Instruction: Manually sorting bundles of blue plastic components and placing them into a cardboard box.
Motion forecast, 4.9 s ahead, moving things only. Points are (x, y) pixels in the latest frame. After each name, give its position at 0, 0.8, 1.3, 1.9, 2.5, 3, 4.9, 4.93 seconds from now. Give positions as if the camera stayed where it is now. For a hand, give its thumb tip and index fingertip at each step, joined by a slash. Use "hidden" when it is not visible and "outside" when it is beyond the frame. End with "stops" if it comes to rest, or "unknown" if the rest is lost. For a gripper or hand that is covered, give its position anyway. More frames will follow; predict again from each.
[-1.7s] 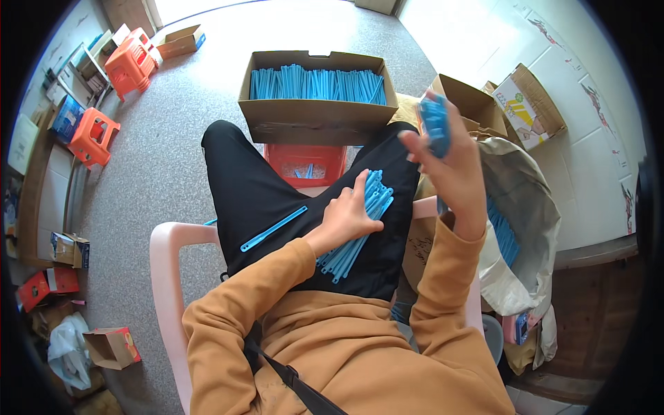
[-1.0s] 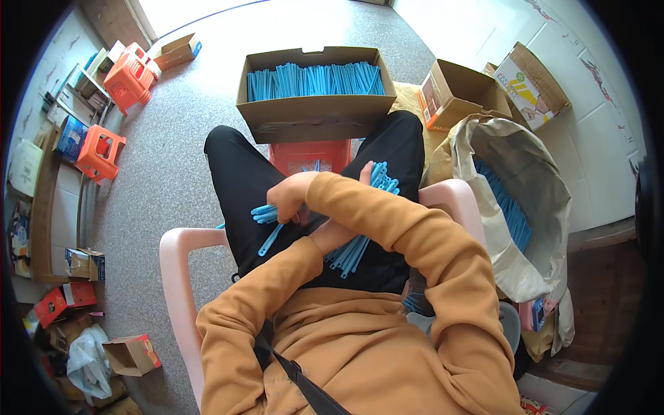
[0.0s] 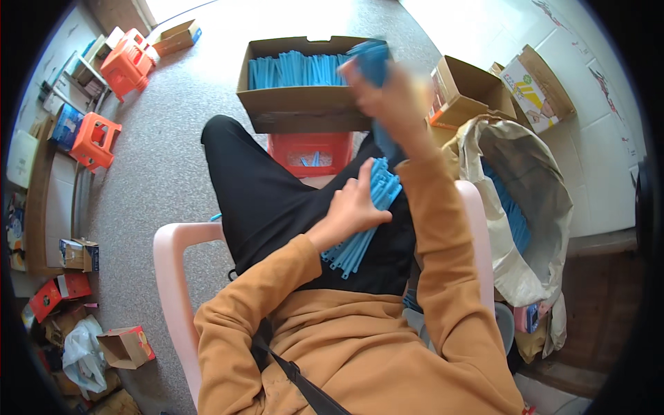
large bundle of blue plastic sticks: (363, 218) (349, 220) (372, 206) (370, 234) (346, 247) (342, 311) (330, 283) (330, 284)
small bundle of blue plastic sticks: (373, 83) (399, 223) (424, 231) (426, 264) (415, 265) (399, 313) (408, 284) (409, 281)
left hand: (385, 217)/(365, 160) (373, 212)/(369, 178) (383, 246)/(376, 159) (374, 278)/(373, 196) (358, 290)/(353, 215) (349, 335)/(373, 282) (339, 316)/(343, 252) (339, 318)/(345, 254)
right hand: (345, 71)/(350, 75) (382, 201)/(382, 208) (395, 224)/(405, 220) (375, 263)/(398, 246) (376, 269)/(386, 259) (365, 331)/(378, 318) (361, 298)/(368, 276) (362, 299)/(367, 277)

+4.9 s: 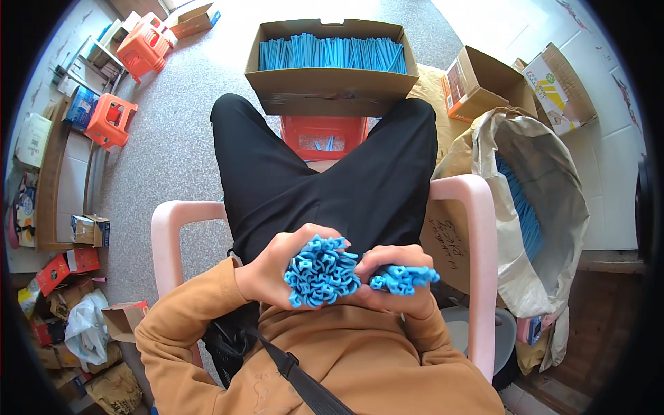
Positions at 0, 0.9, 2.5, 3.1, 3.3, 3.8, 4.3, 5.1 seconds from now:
large bundle of blue plastic sticks: (321, 272) (334, 329) (326, 309) (327, 302) (330, 301) (334, 299) (338, 292) (344, 302)
small bundle of blue plastic sticks: (403, 278) (396, 320) (364, 285) (365, 268) (381, 267) (437, 242) (402, 219) (398, 192)
left hand: (327, 308)/(339, 242) (323, 336)/(357, 316) (307, 325)/(339, 288) (301, 314)/(341, 276) (308, 312)/(345, 270) (310, 316)/(348, 272) (314, 309)/(341, 271) (319, 314)/(343, 287)
right hand: (351, 291)/(358, 268) (371, 333)/(356, 318) (354, 300)/(348, 285) (347, 277)/(346, 260) (357, 274)/(357, 257) (419, 255)/(441, 234) (388, 207)/(411, 180) (389, 180)/(425, 136)

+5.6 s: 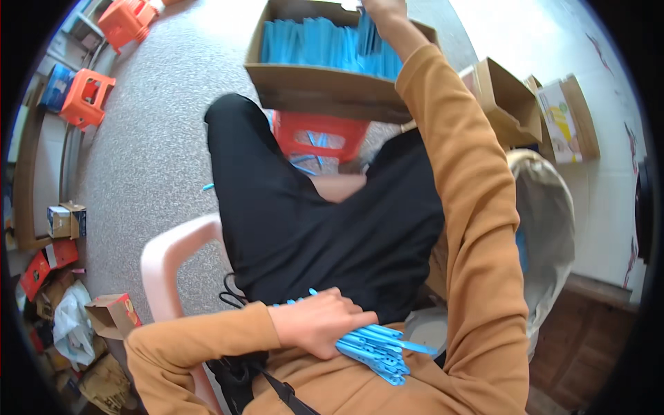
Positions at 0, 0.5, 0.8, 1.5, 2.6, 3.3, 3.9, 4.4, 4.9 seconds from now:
large bundle of blue plastic sticks: (363, 344) (376, 339) (370, 338) (338, 227) (369, 276) (366, 279) (329, 244) (353, 282) (338, 262)
small bundle of blue plastic sticks: (368, 31) (354, 47) stops
left hand: (343, 343)/(366, 327) (346, 339)/(369, 320) (339, 341)/(361, 320) (344, 249)/(358, 216) (362, 309)/(386, 271) (367, 297)/(378, 264) (355, 297)/(367, 257) (356, 312)/(374, 272) (352, 300)/(367, 271)
right hand: (358, 1)/outside (334, 52)/(376, 44) (416, 158)/(397, 115) (343, 262)/(352, 206) (344, 302)/(381, 244) (341, 309)/(393, 240) (376, 301)/(402, 227) (391, 306)/(396, 267) (365, 301)/(382, 257)

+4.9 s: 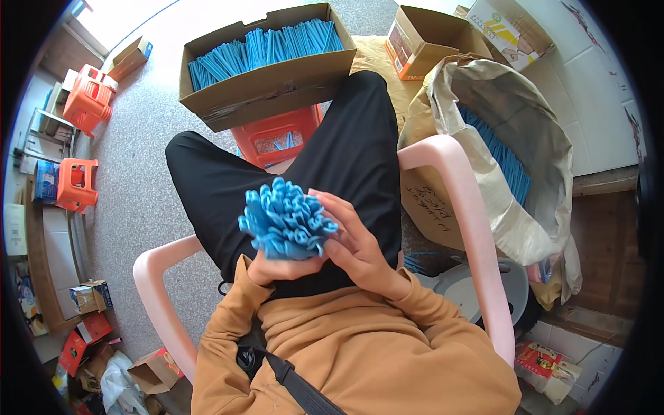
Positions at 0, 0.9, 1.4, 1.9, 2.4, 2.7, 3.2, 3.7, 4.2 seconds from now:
large bundle of blue plastic sticks: (286, 220) (314, 233) (315, 222) (313, 231) (310, 226) (304, 225) (302, 227) (298, 225) (304, 224)
left hand: (323, 260)/(327, 225) (293, 223)/(308, 213) (324, 252)/(321, 199) (306, 221)/(304, 193) (311, 221)/(296, 186) (305, 217)/(291, 187) (297, 219)/(276, 183) (282, 217)/(251, 178) (290, 214)/(259, 194)
right hand: (324, 250)/(319, 196) (337, 228)/(325, 203) (309, 220)/(312, 181) (321, 219)/(311, 192) (325, 212)/(310, 193) (328, 200)/(309, 189) (342, 197)/(330, 182) (341, 195)/(346, 169) (337, 190)/(356, 171)

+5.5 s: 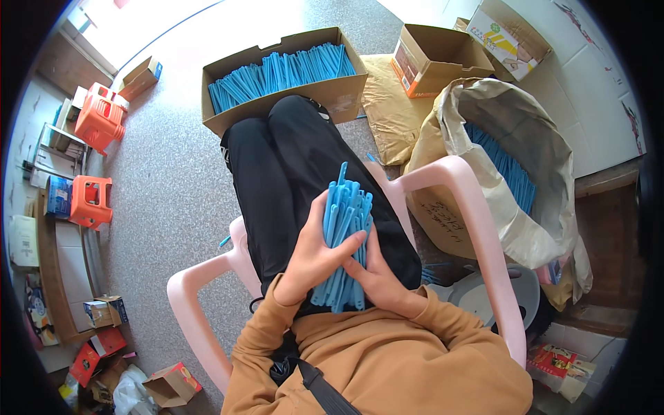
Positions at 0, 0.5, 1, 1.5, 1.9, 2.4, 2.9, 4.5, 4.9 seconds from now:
large bundle of blue plastic sticks: (343, 241) (337, 225) (322, 218) (322, 230) (325, 224) (337, 227) (336, 229) (343, 229) (342, 237)
left hand: (359, 232)/(337, 191) (371, 231)/(365, 176) (353, 226)/(354, 176) (346, 239)/(338, 186) (343, 250)/(312, 186) (341, 212)/(332, 177) (332, 207)/(336, 176) (356, 238)/(358, 206) (345, 268)/(359, 209)
right hand: (340, 256)/(358, 209) (336, 234)/(315, 225) (314, 238)/(309, 237) (334, 247)/(343, 254) (363, 226)/(364, 196) (361, 207)/(360, 173) (358, 211)/(357, 190) (384, 209)/(376, 194) (386, 222)/(374, 201)

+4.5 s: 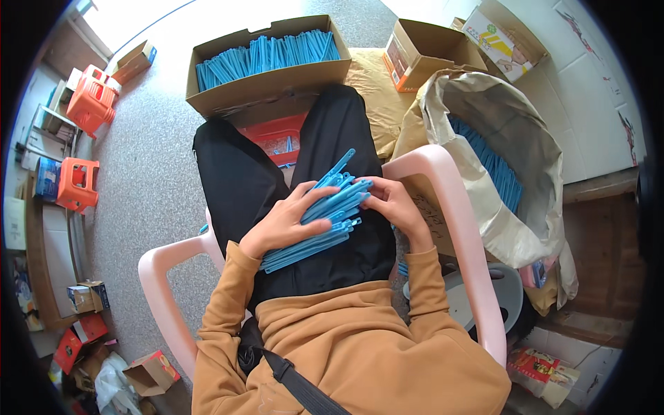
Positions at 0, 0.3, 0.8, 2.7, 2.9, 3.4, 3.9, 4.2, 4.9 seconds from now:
large bundle of blue plastic sticks: (316, 216) (315, 224) (304, 219) (309, 233) (309, 233) (309, 234) (311, 234) (304, 235) (301, 229)
a few blue plastic sticks: hidden hidden hidden (341, 228) (346, 222) (358, 213) (352, 206) (371, 196) (360, 229)
left hand: (329, 225)/(332, 193) (316, 256)/(332, 196) (311, 238)/(318, 176) (311, 259)/(318, 192) (308, 258)/(318, 192) (308, 259)/(322, 194) (309, 259)/(322, 196) (309, 257)/(322, 192) (307, 247)/(313, 179)
right hand: (360, 198)/(353, 183) (362, 211)/(350, 190) (339, 231)/(353, 185) (356, 215)/(345, 215) (366, 205)/(355, 201) (333, 210)/(342, 198) (333, 200)/(339, 209) (383, 168)/(385, 183) (359, 191)/(362, 197)

